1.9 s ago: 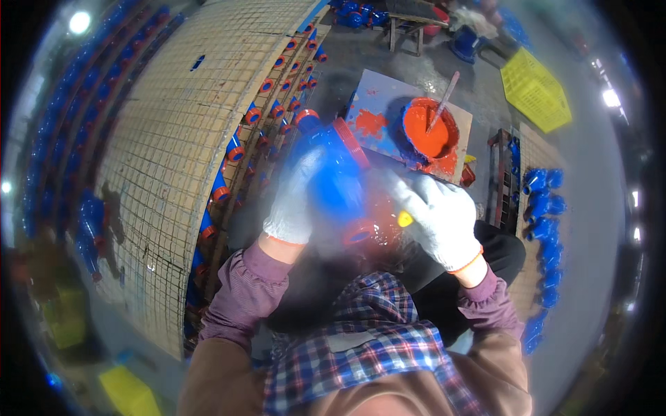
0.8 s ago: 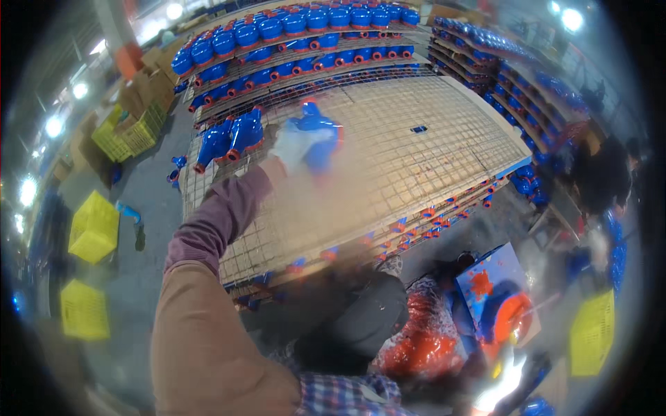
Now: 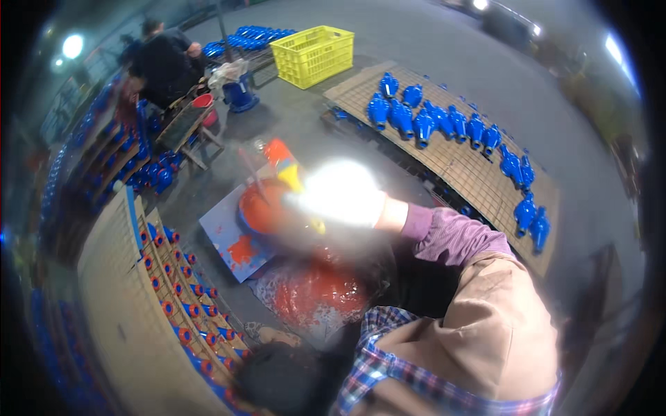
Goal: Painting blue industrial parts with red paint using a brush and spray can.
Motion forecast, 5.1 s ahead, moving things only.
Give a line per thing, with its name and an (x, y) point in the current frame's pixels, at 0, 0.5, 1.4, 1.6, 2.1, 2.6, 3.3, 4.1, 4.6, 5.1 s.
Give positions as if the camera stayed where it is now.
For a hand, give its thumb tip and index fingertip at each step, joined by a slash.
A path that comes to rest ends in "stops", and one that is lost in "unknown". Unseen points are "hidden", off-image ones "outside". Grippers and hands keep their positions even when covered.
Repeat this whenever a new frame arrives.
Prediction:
blue metal valve body: (424, 126) (424, 126) (431, 135) (430, 172) (347, 291) (291, 301) (294, 312) (358, 290) (355, 294) (355, 313)
yellow-handled paintbrush: (295, 182) (419, 134) (442, 95) (438, 99) (343, 172) (354, 211) (302, 196) (350, 218) (379, 230) (393, 241)
left hand: outside (186, 404)/(173, 402) (185, 383)/(171, 380) (242, 315)/(227, 303) (300, 290)/(320, 263) (266, 302)/(284, 280) (260, 323)/(283, 301) (338, 321)/(330, 282) (340, 325)/(322, 286) (343, 322)/(342, 311)
right hand: (306, 211)/(292, 206) (420, 153)/(413, 145) (440, 123)/(441, 114) (452, 144)/(454, 128) (365, 152)/(340, 168) (373, 189)/(356, 199) (296, 204)/(298, 195) (345, 214)/(346, 218) (378, 239)/(372, 231) (397, 247)/(390, 239)

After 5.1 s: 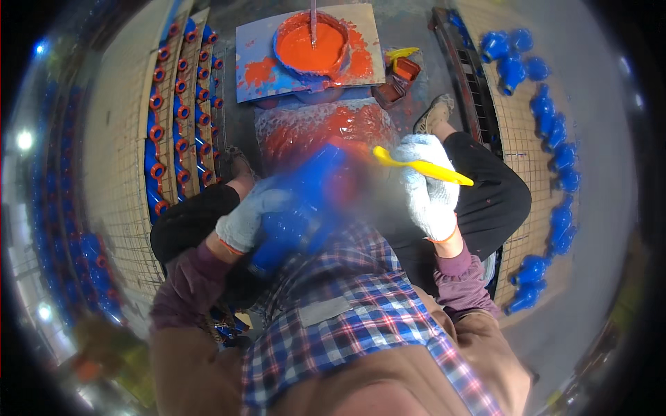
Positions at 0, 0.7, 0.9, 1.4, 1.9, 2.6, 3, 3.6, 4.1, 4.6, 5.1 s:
blue metal valve body: (304, 203) (291, 188) (303, 182) (306, 163) (270, 154) (301, 163) (305, 167) (285, 128) (295, 129) (305, 139) (334, 159)
yellow-handled paintbrush: (401, 161) (394, 142) (412, 138) (419, 89) (341, 42) (357, 77) (335, 72) (380, 140) (372, 169) (408, 61) (349, 67)
left hand: (287, 203)/(298, 190) (289, 190)/(333, 191) (245, 177)/(303, 162) (252, 132)/(299, 131) (245, 146)/(261, 132) (303, 194)/(322, 203) (307, 197)/(325, 194) (305, 155)/(265, 105) (260, 91)/(300, 94) (308, 143)/(304, 109) (311, 174)/(315, 130)
right hand: (400, 171)/(398, 156) (402, 155)/(404, 143) (420, 151)/(422, 135) (426, 89)/(426, 77) (332, 44)/(348, 40) (362, 59)/(362, 78) (329, 67)/(330, 73) (367, 145)/(369, 126) (369, 179)/(360, 162) (406, 71)/(407, 57) (342, 72)/(353, 73)

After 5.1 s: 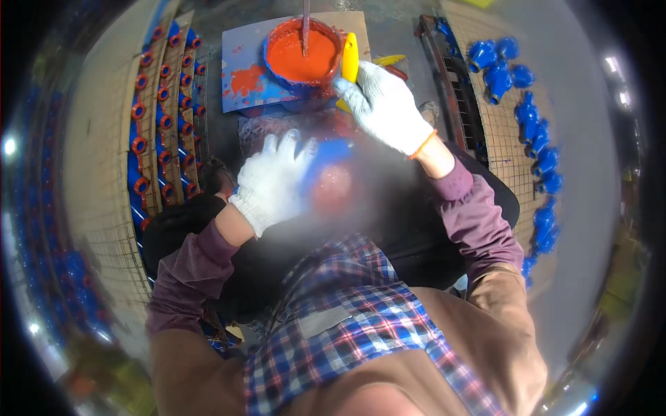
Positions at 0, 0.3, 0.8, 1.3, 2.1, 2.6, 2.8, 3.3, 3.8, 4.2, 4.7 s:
blue metal valve body: (328, 175) (313, 172) (296, 186) (306, 194) (301, 187) (291, 177) (299, 193) (319, 203) (338, 197) (312, 192) (297, 193)
yellow-handled paintbrush: (348, 81) (373, 114) (401, 137) (418, 150) (386, 220) (422, 189) (449, 159) (458, 168) (443, 143) (405, 167) (425, 158)
left hand: (305, 190)/(309, 144) (316, 191)/(305, 145) (279, 180)/(320, 172) (270, 177)/(317, 164) (260, 154)/(301, 148) (281, 169)/(289, 148) (293, 199)/(288, 162) (322, 247)/(320, 176) (307, 212)/(321, 173) (310, 216)/(309, 166) (260, 174)/(295, 168)
right hand: (341, 87)/(350, 86) (361, 123)/(364, 111) (406, 148)/(405, 133) (428, 152)/(426, 137) (383, 229)/(385, 216) (425, 204)/(425, 185) (452, 170)/(459, 152) (462, 174)/(470, 155) (442, 143)/(446, 132) (396, 173)/(399, 159) (422, 165)/(427, 152)

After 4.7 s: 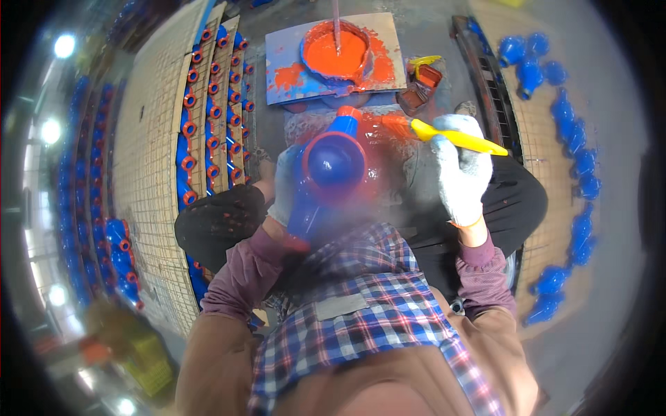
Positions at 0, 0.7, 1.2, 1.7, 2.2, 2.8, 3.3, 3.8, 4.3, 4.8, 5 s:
blue metal valve body: (328, 175) (329, 193) (320, 184) (215, 145) (117, 189) (129, 129) (162, 88) (149, 97) (110, 184) (114, 208) (110, 208)
yellow-handled paintbrush: (437, 134) (426, 123) (412, 134) (398, 93) (311, 79) (162, 123) (203, 120) (201, 109) (260, 62) (266, 66) (324, 38)
left hand: (293, 153)/(328, 154) (307, 181)/(322, 160) (307, 174)/(348, 173) (173, 140)/(225, 107) (106, 178)/(113, 174) (117, 129)/(122, 124) (143, 90)/(157, 76) (133, 99)/(145, 86) (109, 171)/(110, 179) (103, 191)/(103, 204) (102, 198)/(107, 201)
right hand: (435, 142)/(438, 127) (422, 128)/(427, 107) (413, 145)/(416, 129) (404, 103)/(401, 85) (314, 84)/(308, 75) (176, 135)/(159, 123) (224, 130)/(189, 122) (221, 125)/(197, 114) (275, 63)/(265, 53) (272, 105)/(269, 60) (327, 55)/(312, 39)

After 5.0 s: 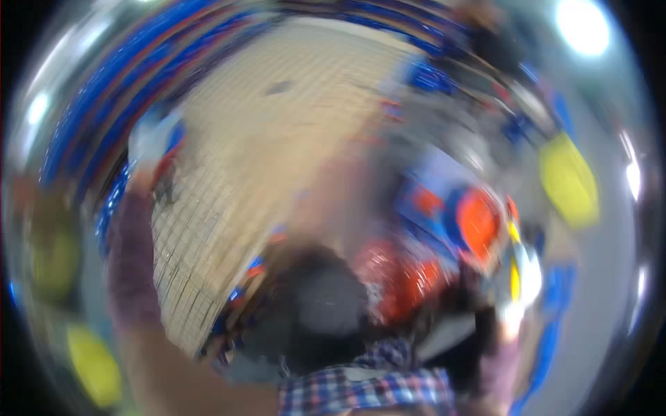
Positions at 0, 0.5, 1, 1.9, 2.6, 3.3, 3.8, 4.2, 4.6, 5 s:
blue metal valve body: outside outside outside (518, 396) (454, 304) (412, 274) (432, 284) (446, 288) (462, 301) (461, 304)
yellow-handled paintbrush: (515, 248) (513, 375) outside (569, 386) (521, 295) (494, 281) (444, 322) (432, 307) (438, 312) (446, 321)
spray paint can: hidden hidden hidden hidden hidden hidden hidden hidden (482, 369) (468, 365)
left hand: (175, 118)/(174, 123) (333, 197)/(329, 180) (436, 233)/(428, 213) (508, 299)/(512, 288) (438, 245)/(459, 262) (381, 228)/(423, 251) (423, 252)/(451, 270) (422, 254)/(444, 275) (448, 276)/(456, 278) (454, 292)/(459, 288)
right hand: (505, 255)/(511, 241) (496, 379)/(503, 373) outside (536, 410)/(552, 403) (541, 299)/(526, 287) (505, 285)/(499, 277) (443, 329)/(445, 317) (499, 346)/(510, 339) (472, 382)/(482, 379) (462, 358)/(473, 361)

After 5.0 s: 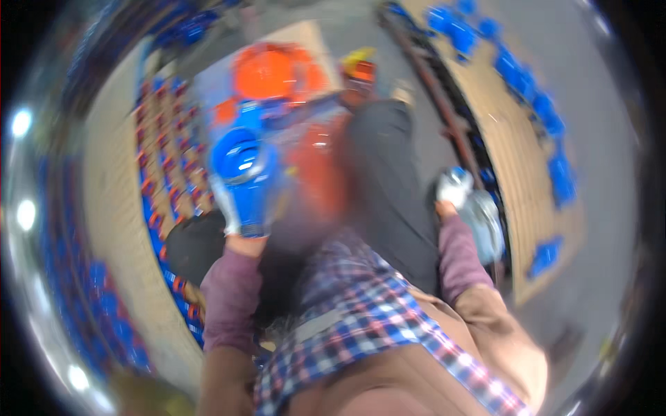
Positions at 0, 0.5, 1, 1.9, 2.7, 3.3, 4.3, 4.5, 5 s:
blue metal valve body: (245, 172) (242, 169) (244, 177) (243, 178) (237, 170) (225, 173) (247, 192) (249, 197) (248, 205)
yellow-handled paintbrush: (285, 187) (284, 200) (282, 204) (287, 205) (282, 186) (280, 181) (355, 114) (317, 78) (302, 72)
spray paint can: (456, 178) (474, 145) (317, 177) (298, 192) (455, 151) hidden hidden hidden hidden
left hand: (245, 165)/(263, 151) (217, 155)/(262, 134) (214, 164)/(262, 140) (214, 159)/(250, 138) (208, 162)/(247, 137) (206, 162)/(241, 140) (208, 181)/(253, 164) (229, 194)/(249, 181) (236, 210)/(245, 193)
right hand: (443, 176)/(460, 169) (459, 147)/(489, 130) (315, 186)/(292, 101) (296, 198)/(239, 156) (447, 159)/(462, 130) (454, 171)/(471, 161) (358, 112)/(359, 104) (313, 81)/(317, 72) (298, 70)/(309, 64)

